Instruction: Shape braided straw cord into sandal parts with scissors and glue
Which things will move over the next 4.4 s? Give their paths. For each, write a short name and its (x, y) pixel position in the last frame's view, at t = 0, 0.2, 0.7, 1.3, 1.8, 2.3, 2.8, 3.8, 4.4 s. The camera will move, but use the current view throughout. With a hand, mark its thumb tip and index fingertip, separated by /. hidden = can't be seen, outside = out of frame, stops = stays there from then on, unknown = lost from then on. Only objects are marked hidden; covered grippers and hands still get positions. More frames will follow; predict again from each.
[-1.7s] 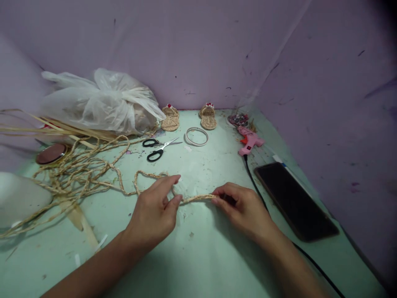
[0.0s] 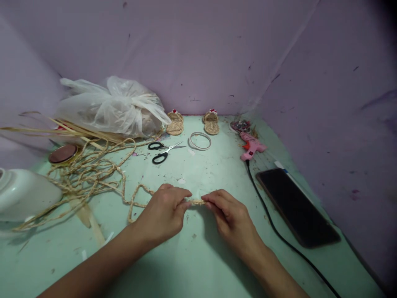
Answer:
braided straw cord: (195, 203) (195, 202) (195, 194) (188, 183) (172, 167) (169, 165) (188, 196) (148, 212) (145, 205)
small woven straw sandal: (212, 123) (212, 123) (212, 123) (212, 123) (209, 123) (207, 143) (203, 178) (201, 181) (201, 182)
left hand: (188, 201)/(192, 201) (189, 202)/(195, 211) (181, 195)/(185, 201) (175, 185)/(177, 195) (160, 174)/(163, 184) (156, 170)/(160, 180) (179, 205)/(181, 211) (189, 192)/(189, 198) (190, 194)/(191, 199)
right hand: (210, 204)/(198, 201) (210, 205)/(198, 201) (212, 197)/(211, 187) (224, 183)/(221, 175) (214, 119)/(217, 118) unknown

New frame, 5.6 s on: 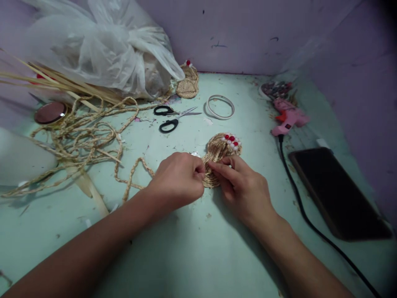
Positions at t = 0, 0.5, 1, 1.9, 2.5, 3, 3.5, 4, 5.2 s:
braided straw cord: (148, 170) (153, 182) (153, 187) (155, 185) (148, 170) (200, 163) (205, 146) (199, 186) (201, 192)
small woven straw sandal: (220, 156) (221, 154) (224, 154) (224, 152) (221, 153) (215, 156) (240, 113) stops
left hand: (198, 175)/(200, 183) (208, 173)/(205, 175) (204, 178)/(205, 179) (208, 176)/(209, 178) (207, 174)/(203, 179) (184, 169)/(181, 182) (185, 155)/(188, 168) (181, 188)/(187, 195) (186, 185)/(184, 193)
right hand: (219, 172)/(207, 164) (225, 176)/(214, 163) (214, 184)/(215, 178) (216, 184)/(215, 168) (214, 181)/(211, 166) (210, 181)/(212, 173) (249, 126)/(240, 119) (227, 179)/(223, 178) (225, 185)/(221, 185)

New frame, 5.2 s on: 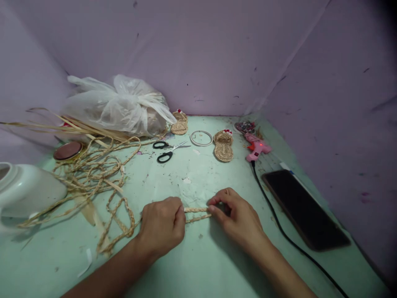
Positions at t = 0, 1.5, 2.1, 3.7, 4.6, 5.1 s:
braided straw cord: (194, 214) (194, 213) (194, 211) (185, 202) (173, 213) (173, 213)
pink hot glue gun: (257, 148) (257, 148) (254, 145) (238, 217) (218, 184) (217, 186)
left hand: (181, 207)/(180, 216) (178, 205)/(177, 217) (177, 203)/(177, 214) (176, 201)/(176, 212) (184, 168)/(177, 153) (190, 175)/(188, 192)

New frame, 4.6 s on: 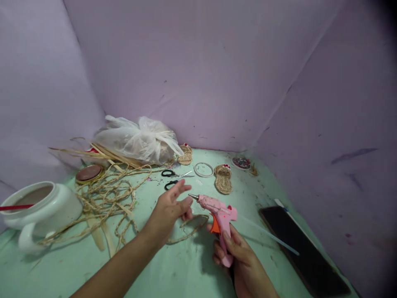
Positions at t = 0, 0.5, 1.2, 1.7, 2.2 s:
pink hot glue gun: (220, 215) (219, 217) (226, 213) (235, 214) (241, 216)
left hand: (193, 198)/(185, 183) (198, 204)/(194, 220) (197, 208)/(195, 202) unknown
right hand: (222, 228)/(214, 220) (221, 229)/(212, 222) (227, 225)/(219, 226) (233, 228)/(229, 223) (240, 232)/(231, 220)

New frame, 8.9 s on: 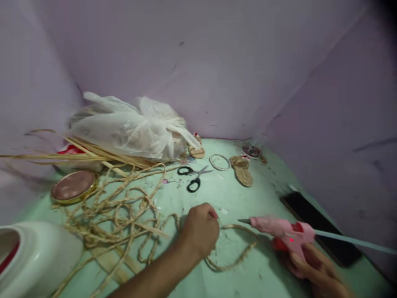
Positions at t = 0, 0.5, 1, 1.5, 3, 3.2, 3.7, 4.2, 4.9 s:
pink hot glue gun: hidden (278, 222) (272, 234) (266, 241) (269, 234) (270, 236) (267, 236) (268, 235) (264, 204)
left hand: (214, 220)/(220, 221) (221, 228)/(222, 233) (218, 229)/(219, 237) (219, 231)/(222, 237) (221, 232)/(222, 237) (222, 233)/(223, 238) (222, 232)/(223, 239) (222, 232)/(223, 237) (226, 238)/(224, 242)

